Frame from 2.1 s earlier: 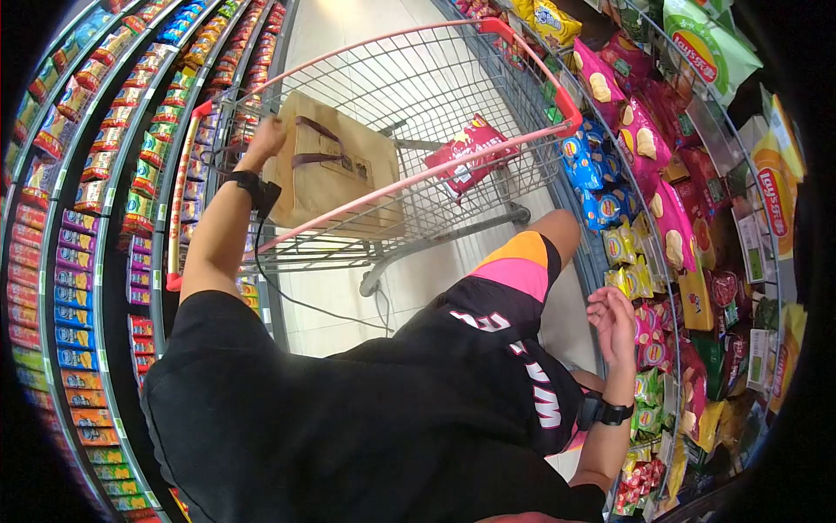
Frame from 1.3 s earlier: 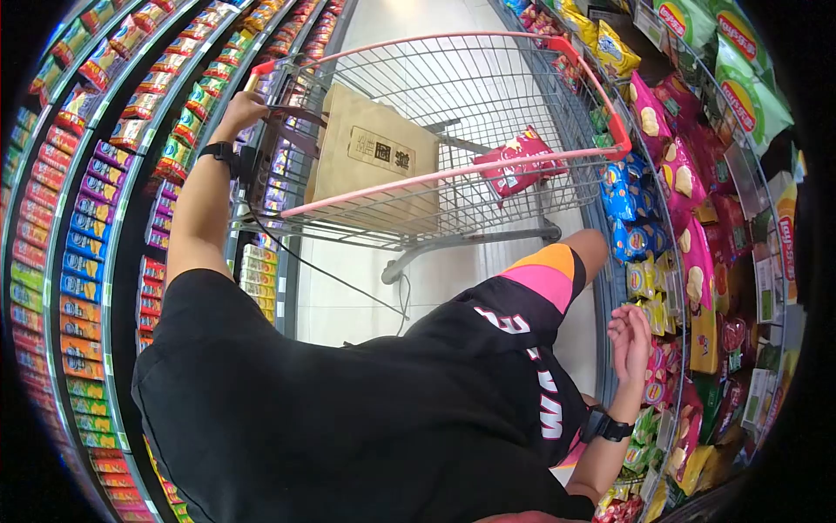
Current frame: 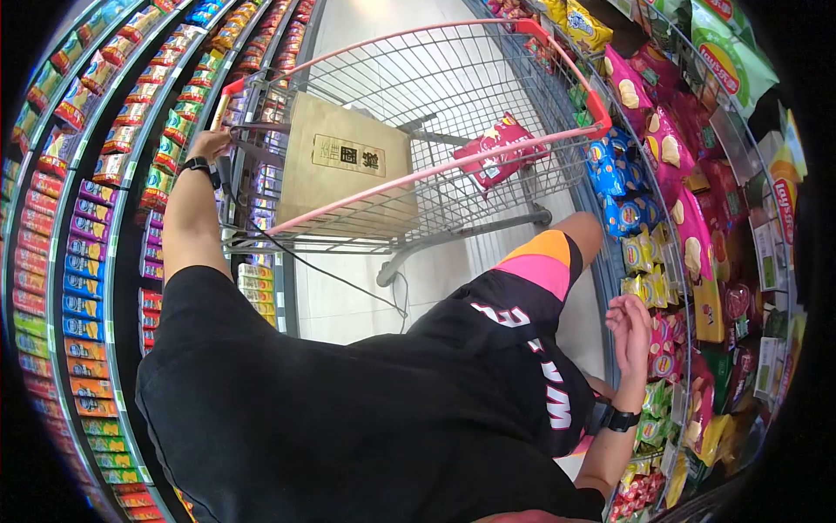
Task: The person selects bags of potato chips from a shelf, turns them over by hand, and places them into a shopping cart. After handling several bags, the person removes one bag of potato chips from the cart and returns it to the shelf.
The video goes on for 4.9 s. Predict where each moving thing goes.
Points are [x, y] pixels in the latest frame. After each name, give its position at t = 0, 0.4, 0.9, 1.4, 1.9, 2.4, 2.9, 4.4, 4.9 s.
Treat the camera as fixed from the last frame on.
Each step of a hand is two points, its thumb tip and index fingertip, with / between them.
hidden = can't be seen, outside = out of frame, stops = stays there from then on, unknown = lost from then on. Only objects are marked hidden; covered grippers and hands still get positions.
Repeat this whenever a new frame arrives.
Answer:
beige tote bag: [347, 163] [365, 157] stops
pink Lay's chip bag: [691, 238] [691, 238] [691, 238] [691, 238] [693, 232] [691, 290] [632, 340] [646, 282] [636, 328]
left hand: [231, 133]/[228, 139] [255, 17]/[266, 9] unknown
right hand: [630, 303]/[623, 300] [626, 307]/[619, 303] [610, 386]/[609, 378] [650, 378]/[664, 365] [695, 272]/[714, 264] [721, 336]/[721, 338] [652, 366]/[661, 342] [640, 346]/[685, 325] [649, 342]/[670, 329]

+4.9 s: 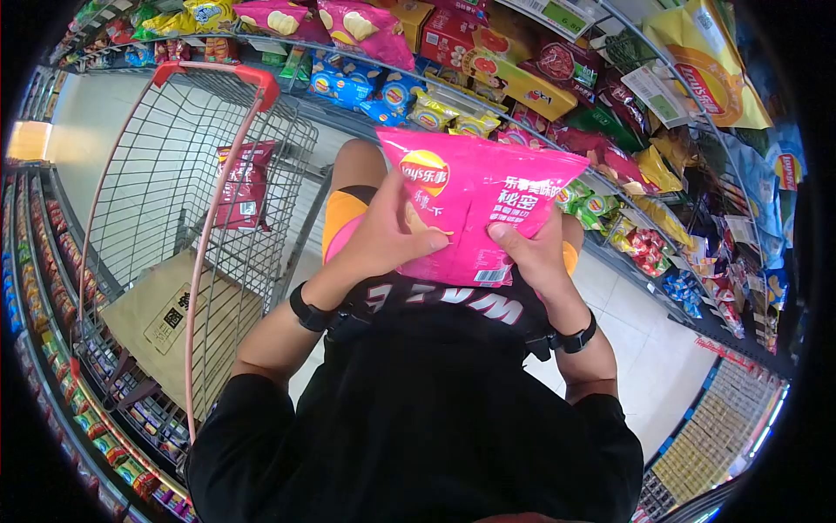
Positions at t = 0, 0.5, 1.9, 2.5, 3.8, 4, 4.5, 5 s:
pink Lay's chip bag: [470, 207] [456, 188] [136, 172] [229, 261] stops
maroon Lay's chip bag: [606, 157] [606, 157] [606, 157] [606, 157] [592, 150] [505, 193] [471, 194] [457, 201]
left hand: [447, 237]/[431, 165] [435, 167]/[427, 140] [134, 234]/[106, 222] [209, 207]/[189, 165] [470, 225]/[490, 189] [488, 251]/[481, 142] [448, 194]/[433, 162] [439, 195]/[430, 165]
right hand: [488, 225]/[501, 182] [486, 220]/[477, 195] [182, 192]/[156, 131] [382, 163]/[366, 136] [647, 187]/[649, 179] [593, 210]/[594, 199] [488, 200]/[489, 175] [481, 215]/[471, 196]

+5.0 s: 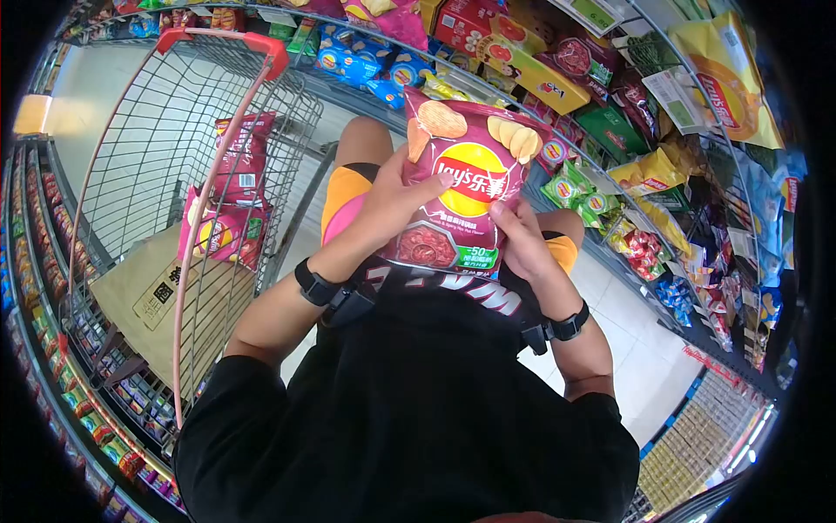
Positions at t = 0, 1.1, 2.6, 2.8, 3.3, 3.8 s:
maroon Lay's chip bag: [464, 186] [474, 190] [458, 178] [451, 177] [471, 144] [372, 96]
left hand: [450, 177]/[441, 146] [448, 212]/[450, 163] [446, 176]/[446, 156] [438, 164]/[445, 159] [435, 181]/[425, 131] [312, 159]/[273, 99]
right hand: [491, 201]/[480, 181] [517, 208]/[529, 150] [500, 184]/[486, 169] [488, 185]/[472, 181] [470, 177]/[492, 140] [384, 166]/[393, 101]

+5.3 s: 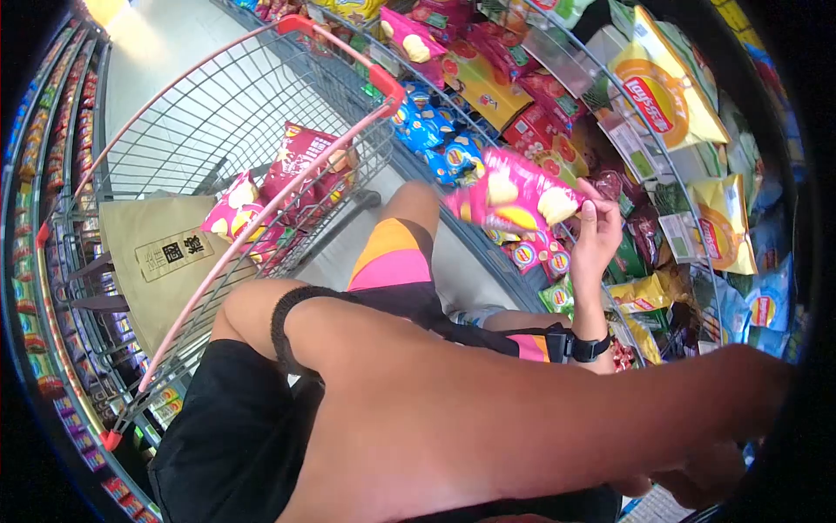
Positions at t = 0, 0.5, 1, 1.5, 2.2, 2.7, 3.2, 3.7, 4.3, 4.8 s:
pink Lay's chip bag: [516, 196] [523, 252] [527, 279] [515, 277] [522, 257] [515, 253] [511, 253] [514, 258] [512, 252] [532, 243]
left hand: outside/[666, 474] [523, 475]/[657, 377] [505, 319]/[518, 236] [514, 260]/[516, 232] [527, 241]/[520, 220] [522, 239]/[516, 219] [586, 353]/[671, 217] [576, 338]/[643, 222] [574, 381]/[649, 308] [531, 267]/[557, 233]
right hand: [589, 200]/[588, 205] [588, 249]/[585, 251] [592, 273]/[589, 277] [551, 293]/[555, 260] [557, 276]/[543, 257] [552, 273]/[534, 259] [549, 273]/[533, 257] [551, 279]/[537, 261] [548, 275]/[535, 259] [565, 265]/[557, 249]

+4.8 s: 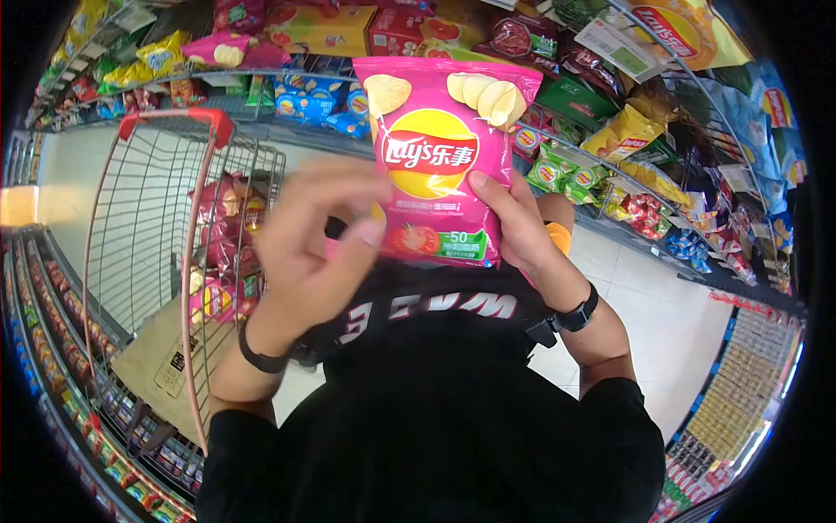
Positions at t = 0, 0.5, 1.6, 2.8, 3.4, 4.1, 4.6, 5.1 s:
pink Lay's chip bag: [438, 160] [378, 154] [355, 159] hidden [203, 306] stops
pink Lay's chip bag: [232, 52] [232, 52] [232, 52] [229, 48] [225, 46] [413, 212] [441, 199] [452, 181]
left hand: [377, 234]/[378, 171] [362, 192]/[347, 151] [308, 215]/[302, 180] [253, 48]/[239, 46] [245, 19]/[241, 17] [470, 310]/[484, 218] outside [422, 443]/[481, 324]
right hand: [473, 173]/[462, 154] [432, 215]/[446, 131] [419, 201]/[406, 171] [475, 210]/[458, 200] [471, 198]/[461, 185] [438, 253]/[456, 185] [450, 225]/[463, 177] [459, 215]/[467, 173]

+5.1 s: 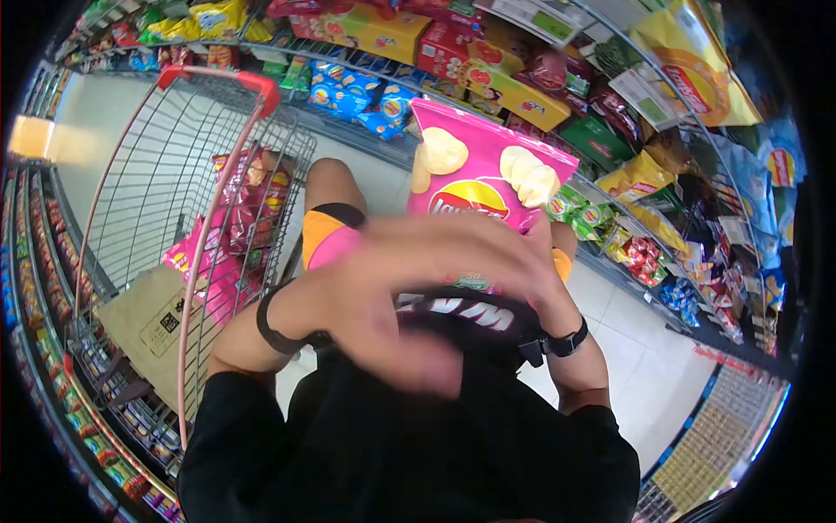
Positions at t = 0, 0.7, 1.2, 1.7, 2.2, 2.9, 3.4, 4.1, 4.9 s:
pink Lay's chip bag: [481, 190] [452, 200] [480, 170] [436, 187] [454, 204] [453, 168] [345, 129] [239, 145] [239, 145]
yellow Lay's chip bag: [634, 178] [634, 178] [634, 178] [634, 178] [634, 178] [634, 178] [634, 178] [632, 179] [476, 197]
left hand: [457, 396]/[521, 289] [434, 209]/[421, 165] [443, 235]/[447, 188] [425, 207]/[420, 168] [433, 219]/[437, 183] [405, 180]/[384, 141] [323, 173]/[312, 155] [224, 165]/[201, 123] [460, 237]/[458, 154]
right hand: [484, 219]/[495, 185] [481, 215]/[476, 187] [486, 189]/[497, 166] [485, 215]/[507, 157] [492, 207]/[486, 177] [466, 195]/[474, 165] [442, 235]/[437, 178] [653, 183]/[664, 166] [525, 196]/[528, 185]

